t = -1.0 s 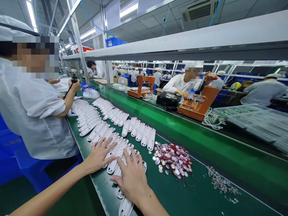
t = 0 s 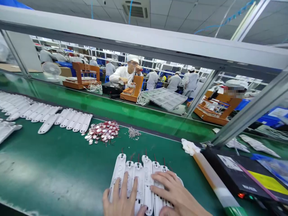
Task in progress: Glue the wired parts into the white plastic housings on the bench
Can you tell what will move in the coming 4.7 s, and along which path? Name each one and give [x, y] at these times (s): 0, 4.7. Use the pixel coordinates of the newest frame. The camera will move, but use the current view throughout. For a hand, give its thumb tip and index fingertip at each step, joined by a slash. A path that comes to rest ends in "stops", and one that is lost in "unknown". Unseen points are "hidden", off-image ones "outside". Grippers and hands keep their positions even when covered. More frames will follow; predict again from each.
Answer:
bunch of white plastic housings with red wires: [143, 183] [136, 152]
left hand: [139, 203]/[137, 176] [124, 134]/[125, 134]
right hand: outside/[151, 187] [148, 146]/[143, 144]

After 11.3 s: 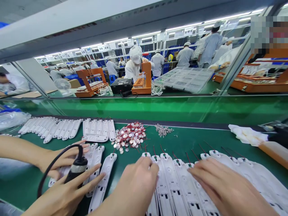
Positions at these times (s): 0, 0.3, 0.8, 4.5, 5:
left hand: [151, 171]/[155, 174] [163, 137]/[163, 135] [161, 135]/[164, 135] [174, 214]/[181, 213] [162, 133]/[164, 129]

